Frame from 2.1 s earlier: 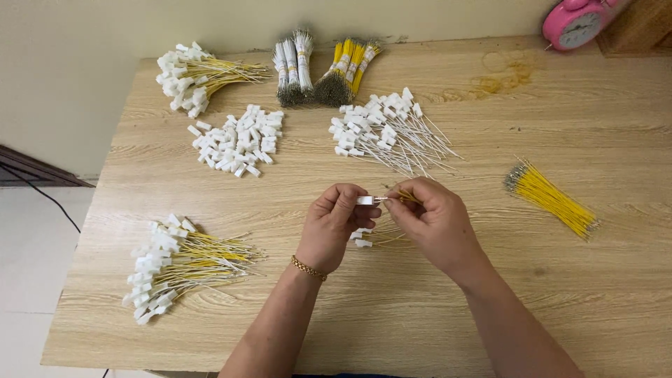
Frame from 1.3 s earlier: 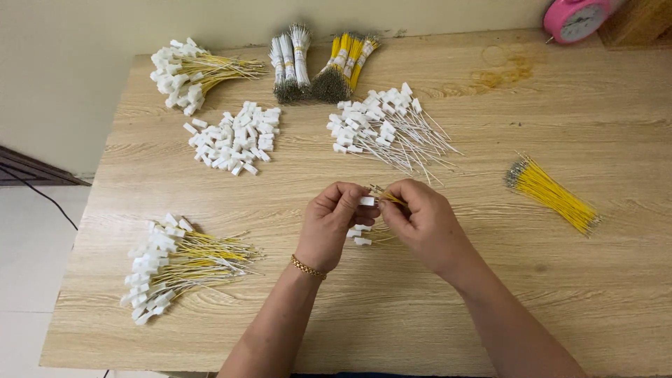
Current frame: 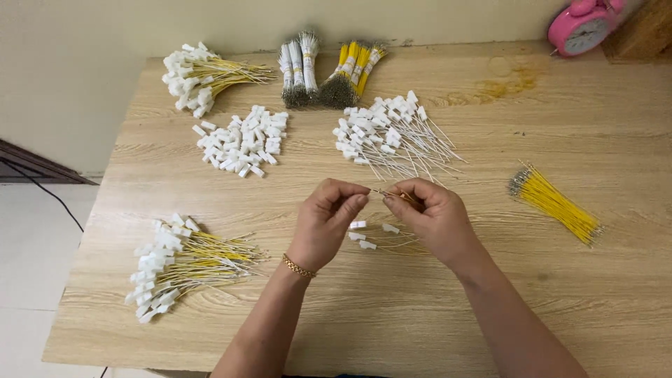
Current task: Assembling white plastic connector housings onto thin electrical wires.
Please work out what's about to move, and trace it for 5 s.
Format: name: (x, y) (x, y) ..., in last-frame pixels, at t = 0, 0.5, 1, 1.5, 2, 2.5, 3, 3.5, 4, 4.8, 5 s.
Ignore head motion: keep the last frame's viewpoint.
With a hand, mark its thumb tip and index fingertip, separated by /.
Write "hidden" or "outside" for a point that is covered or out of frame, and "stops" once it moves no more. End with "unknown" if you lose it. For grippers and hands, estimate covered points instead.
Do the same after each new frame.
white connector with wire: (363, 193) (371, 202) (371, 204) (373, 206) (374, 208) (363, 226) stops
white connector with wire: hidden hidden hidden hidden hidden hidden (341, 133) (368, 199) (371, 209) (375, 204) (371, 212)
small bunch of yellow wires: (403, 197) (407, 204) (406, 207) (401, 207) (398, 208) (383, 215) (404, 190) (409, 202) (407, 213) (394, 205) (393, 213)
left hand: (363, 199)/(365, 194) (358, 196)/(368, 193) (357, 198)/(367, 196) (361, 200)/(370, 199) (364, 201)/(372, 201) (331, 138)/(337, 128) (340, 136)/(342, 128) (366, 203)/(372, 190) (364, 212)/(372, 197) (372, 208)/(378, 197) (353, 178)/(358, 166)
right hand: (390, 201)/(388, 196) (394, 210)/(394, 206) (397, 213)/(402, 212) (389, 215)/(389, 212) (387, 213)/(391, 211) (388, 221)/(387, 222) (404, 195)/(404, 193) (402, 208)/(399, 199) (399, 220)/(400, 213) (387, 208)/(391, 207) (390, 214)/(393, 216)

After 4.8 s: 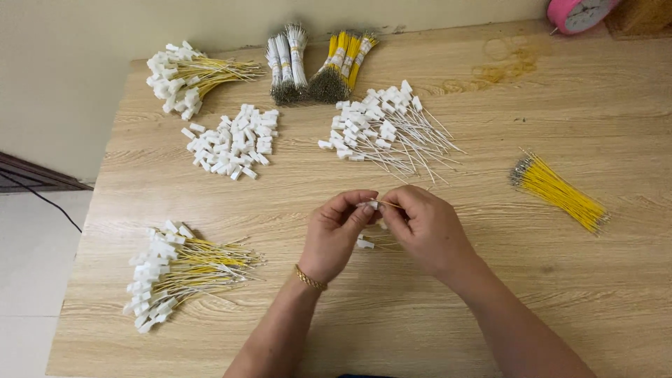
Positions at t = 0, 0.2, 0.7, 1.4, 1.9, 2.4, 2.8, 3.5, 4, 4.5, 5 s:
white connector with wire: hidden (346, 154) (348, 152) (362, 206) (368, 213) (373, 216) (377, 217) (374, 209) stops
white connector with wire: hidden hidden hidden (330, 166) (330, 166) (330, 166) (330, 166) (338, 160) (347, 198) (339, 205) (358, 203)
small bunch of yellow wires: (391, 205) (390, 212) (403, 188) (390, 208) (389, 216) (391, 216) hidden hidden hidden hidden hidden
small bunch of yellow wires: hidden hidden hidden hidden hidden hidden hidden hidden (547, 172) (605, 139) (540, 148)
left hand: (368, 209)/(374, 197) (349, 178)/(354, 165) (340, 157)/(338, 147) (356, 210)/(359, 200) (352, 207)/(369, 207) (360, 213)/(367, 208) (362, 212)/(370, 210) (334, 167)/(327, 160) (341, 205)/(340, 191) (327, 208)/(333, 195) (355, 208)/(358, 194)
right hand: (383, 208)/(387, 208) (387, 214)/(391, 216) (398, 194)/(401, 188) (394, 209)/(400, 204) (392, 220)/(397, 216) (390, 219)/(394, 213) (385, 218)/(390, 215) (454, 196)/(455, 191) (554, 176)/(560, 175) (609, 145)/(612, 140) (521, 160)/(522, 156)

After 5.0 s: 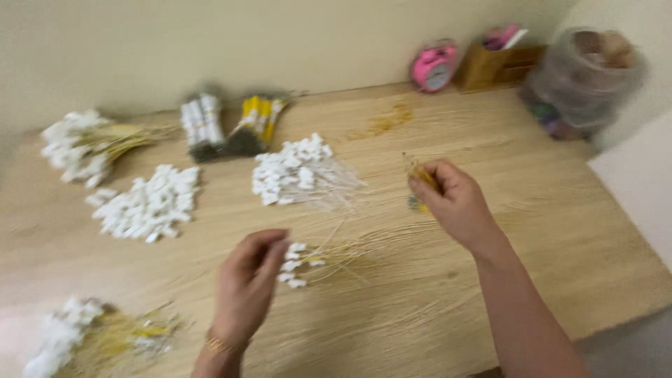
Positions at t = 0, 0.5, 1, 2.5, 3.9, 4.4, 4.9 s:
white connector with wire: (281, 242) (296, 245) (302, 247) (302, 247) (292, 245) hidden hidden
white connector with wire: hidden (283, 205) (283, 205) (283, 205) (279, 228) (285, 241) (288, 241)
small bunch of yellow wires: (422, 175) (328, 235) (331, 234) (320, 229) (317, 217) (316, 234) (323, 230)
left hand: (282, 248)/(284, 235) (298, 243)/(306, 242) (297, 247)/(305, 242) (295, 250)/(301, 242) (278, 236)/(280, 222) (283, 247)/(289, 231) (286, 247)/(293, 233)
right hand: (411, 186)/(412, 183) (319, 247)/(316, 246) (318, 246)/(317, 245) (316, 234)/(319, 238) (306, 229)/(304, 222) (306, 244)/(306, 235) (311, 241)/(311, 235)

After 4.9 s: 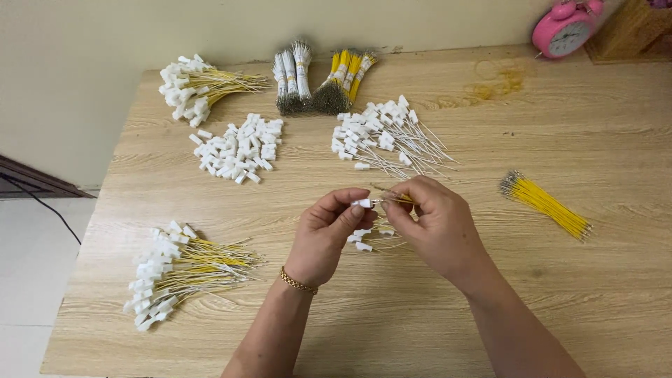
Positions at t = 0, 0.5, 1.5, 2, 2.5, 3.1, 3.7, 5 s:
white connector with wire: (361, 166) (361, 166) (359, 165) (361, 191) (368, 203) (359, 200) (364, 204) (363, 222)
small bunch of yellow wires: (401, 197) (399, 196) (406, 185) (397, 193) (392, 200) (395, 199) (395, 203) (466, 168)
left hand: (357, 208)/(366, 196) (360, 209)/(369, 197) (362, 168)/(358, 159) (358, 196)/(362, 189) (364, 204)/(369, 198) (352, 203)/(358, 189) (356, 205)/(362, 193) (397, 162)/(403, 156)
right hand: (386, 207)/(387, 201) (384, 208)/(387, 203) (396, 193)/(397, 190) (385, 199)/(386, 196) (376, 205)/(377, 205) (385, 204)/(386, 195) (382, 209)/(385, 203) (451, 172)/(447, 171)

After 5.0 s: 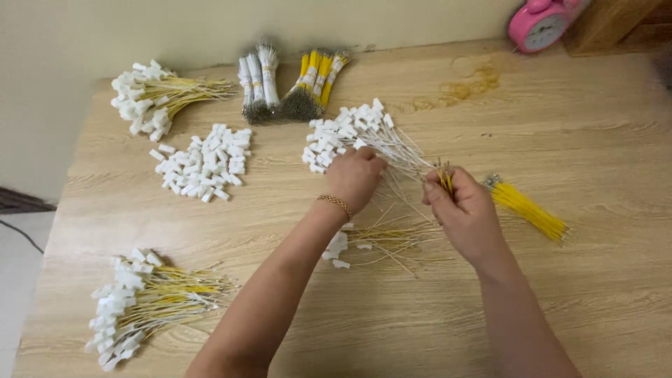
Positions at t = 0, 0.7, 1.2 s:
white connector with wire: (378, 162) (361, 181) (357, 215)
small bunch of yellow wires: (445, 181) (405, 202) (392, 215)
left hand: (377, 172)/(383, 166) (368, 187)/(366, 176) (349, 212)/(363, 205)
right hand: (430, 185)/(426, 183) (392, 208)/(392, 199) (380, 221)/(383, 212)

